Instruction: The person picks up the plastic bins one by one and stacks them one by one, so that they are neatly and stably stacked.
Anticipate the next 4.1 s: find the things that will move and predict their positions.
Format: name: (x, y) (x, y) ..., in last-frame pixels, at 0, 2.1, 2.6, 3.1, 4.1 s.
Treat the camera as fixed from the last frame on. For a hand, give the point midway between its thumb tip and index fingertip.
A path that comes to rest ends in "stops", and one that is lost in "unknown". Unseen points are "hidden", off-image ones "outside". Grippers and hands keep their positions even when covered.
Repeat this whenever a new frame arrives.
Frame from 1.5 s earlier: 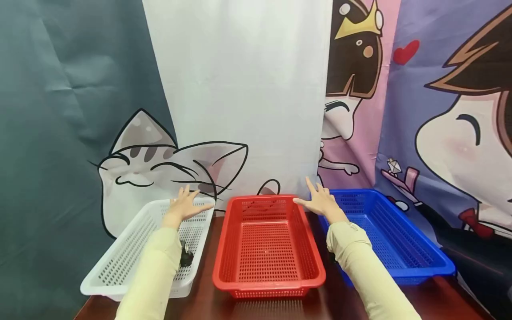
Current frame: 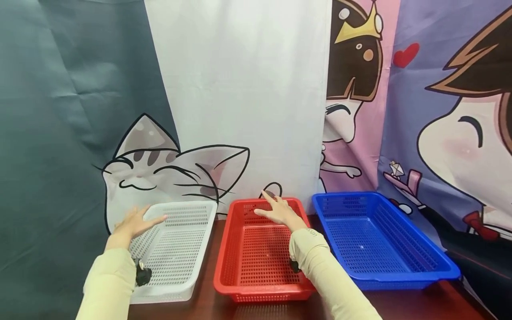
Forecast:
right hand: (260, 201) (205, 211) (198, 218) (200, 224) (198, 238)

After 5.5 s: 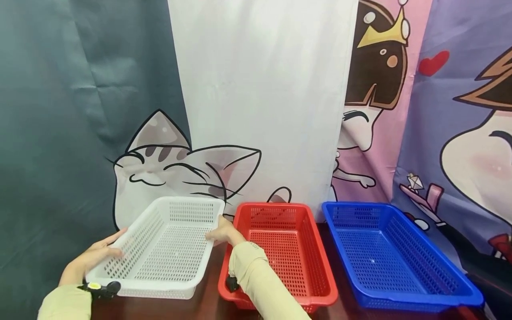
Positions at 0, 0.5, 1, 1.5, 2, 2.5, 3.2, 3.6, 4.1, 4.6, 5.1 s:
white plastic basket: (164, 248) (166, 239) (170, 230) (173, 222) (181, 211) (196, 202) (217, 191) (234, 188) (248, 186) (255, 189) (263, 199)
left hand: (121, 244) (122, 237) (125, 226) (127, 216) (135, 204) (149, 193) (169, 180) (185, 177) (199, 177) (205, 179) (216, 190)
right hand: (205, 234) (208, 221) (213, 211) (218, 199) (230, 187) (247, 177) (266, 164) (281, 160) (295, 160) (301, 163) (308, 173)

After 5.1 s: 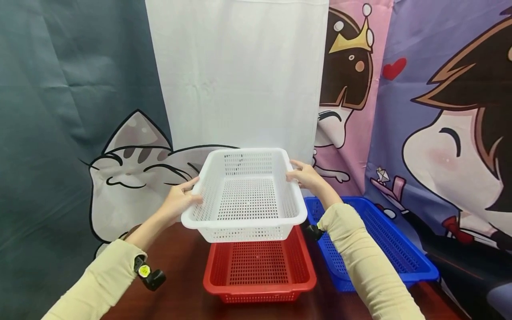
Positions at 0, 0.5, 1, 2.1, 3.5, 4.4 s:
white plastic basket: (246, 195) (253, 206) (256, 218) (256, 237) (256, 241) (257, 245)
left hand: (200, 188) (207, 202) (210, 213) (212, 232) (214, 236) (215, 242)
right hand: (288, 169) (294, 181) (296, 194) (295, 216) (292, 224) (292, 228)

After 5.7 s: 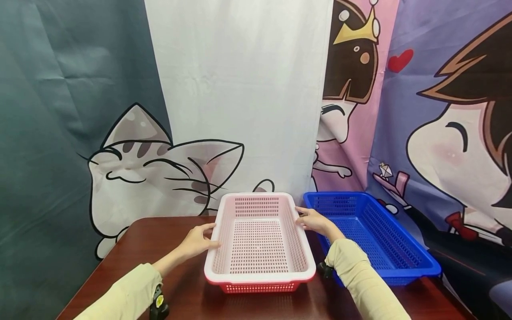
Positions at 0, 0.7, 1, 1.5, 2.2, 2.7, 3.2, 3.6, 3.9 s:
white plastic basket: (258, 240) (244, 242) (236, 244) stops
red plastic basket: (260, 287) (243, 290) (234, 293) (234, 297) (238, 297) stops
left hand: (216, 236) (199, 239) (190, 240) (190, 244) (200, 223) (231, 209) (275, 197) (299, 200) (309, 203)
right hand: (295, 217) (282, 217) (275, 217) (274, 220) (280, 210) (308, 197) (336, 199) (364, 205) (375, 210)

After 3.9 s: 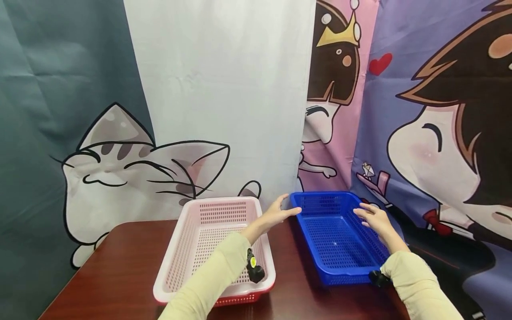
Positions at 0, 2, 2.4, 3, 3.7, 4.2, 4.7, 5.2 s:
blue plastic basket: (346, 238) (346, 238) (346, 238) (346, 239) (348, 234) (349, 228) (345, 221) (334, 218)
left hand: (294, 203) (307, 226) (307, 226) (306, 226) (303, 222) (302, 215) (294, 208) (281, 202)
right hand: (358, 209) (383, 228) unknown

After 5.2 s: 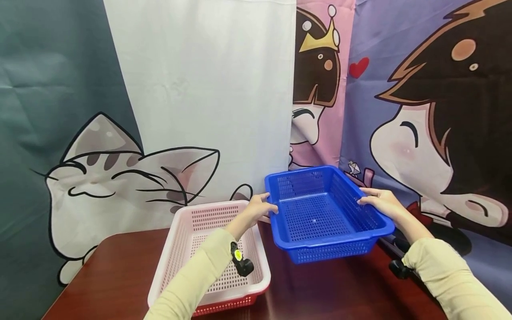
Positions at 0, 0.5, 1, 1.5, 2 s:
blue plastic basket: (323, 214) (311, 212) (298, 210) (284, 207) (265, 209)
left hand: (273, 203) (260, 196) (248, 196) (233, 192) (216, 192)
right hand: (360, 196) (348, 194) (337, 191) (324, 189) (307, 190)

